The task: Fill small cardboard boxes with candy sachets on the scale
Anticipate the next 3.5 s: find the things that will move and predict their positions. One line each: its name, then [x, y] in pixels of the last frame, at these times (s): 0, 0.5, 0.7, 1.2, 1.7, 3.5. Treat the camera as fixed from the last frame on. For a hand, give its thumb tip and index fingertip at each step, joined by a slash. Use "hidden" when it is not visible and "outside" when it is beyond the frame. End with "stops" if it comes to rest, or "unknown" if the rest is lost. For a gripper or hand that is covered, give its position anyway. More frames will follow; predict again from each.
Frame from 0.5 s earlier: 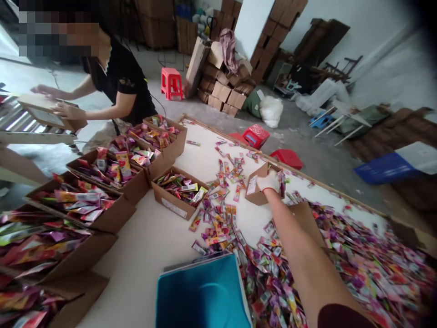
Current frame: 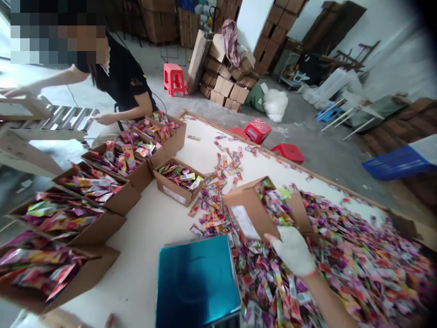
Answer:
small cardboard box of sachets: [258, 210] outside outside outside stops
right hand: [267, 232]/[271, 232] outside outside [234, 320]/[216, 293] outside outside

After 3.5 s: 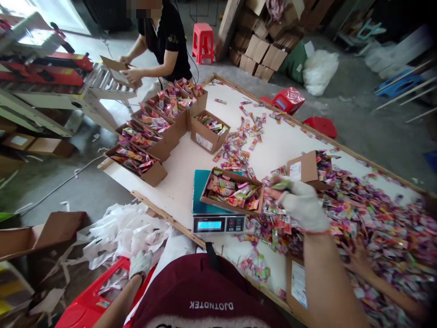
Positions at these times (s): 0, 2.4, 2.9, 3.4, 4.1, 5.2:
small cardboard box of sachets: [233, 192] [233, 192] [233, 192] [233, 192] [232, 189] [206, 134]
small cardboard box of sachets: [306, 171] [306, 171] [306, 171] [306, 171] [306, 171] [292, 172]
handful of candy sachets: hidden hidden hidden [261, 189] [283, 193] hidden
right hand: [266, 190]/[265, 185] [303, 207]/[304, 200] [246, 199]/[240, 197] [263, 188]/[257, 189] [289, 196]/[285, 193] [302, 177]/[303, 182]

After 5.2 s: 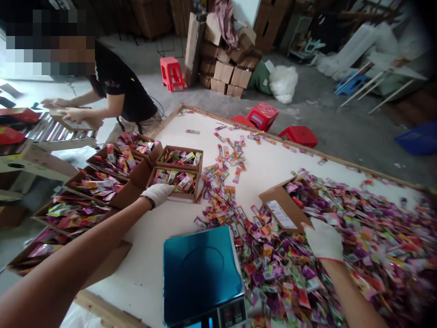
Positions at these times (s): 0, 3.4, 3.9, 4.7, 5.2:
small cardboard box of sachets: [288, 208] [164, 203] [161, 200] [157, 194] [157, 194]

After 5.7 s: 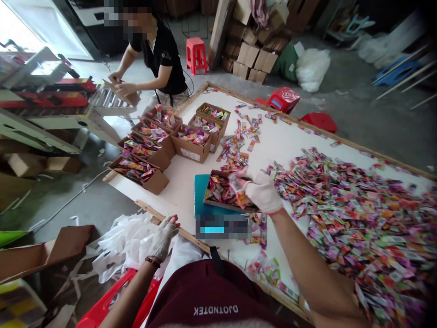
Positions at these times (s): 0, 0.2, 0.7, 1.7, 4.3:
small cardboard box of sachets: [336, 290] [336, 290] [336, 290] [336, 290] [296, 243]
handful of candy sachets: [239, 185] [303, 198] [278, 191] [272, 193] hidden
left hand: [177, 217]/[177, 216] [180, 214]/[180, 213] [183, 206]/[182, 207] [143, 169]/[148, 174] [182, 178]/[180, 177]
right hand: [237, 179]/[234, 176] [304, 188]/[302, 184] [280, 189]/[278, 186] [271, 197]/[265, 190] [318, 265]/[314, 264]

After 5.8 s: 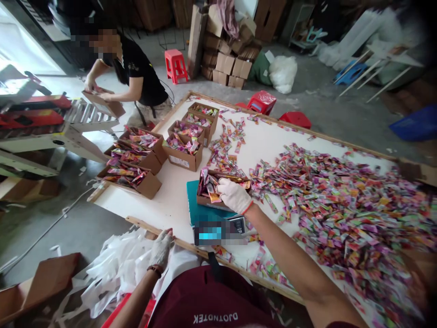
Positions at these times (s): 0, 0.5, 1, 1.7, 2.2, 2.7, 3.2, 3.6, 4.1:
small cardboard box of sachets: [223, 192] [223, 192] [223, 192] [223, 192] [223, 192] [219, 187] [216, 184] [177, 159] hidden
handful of candy sachets: hidden hidden [284, 210] [295, 201] [262, 192] hidden hidden hidden hidden

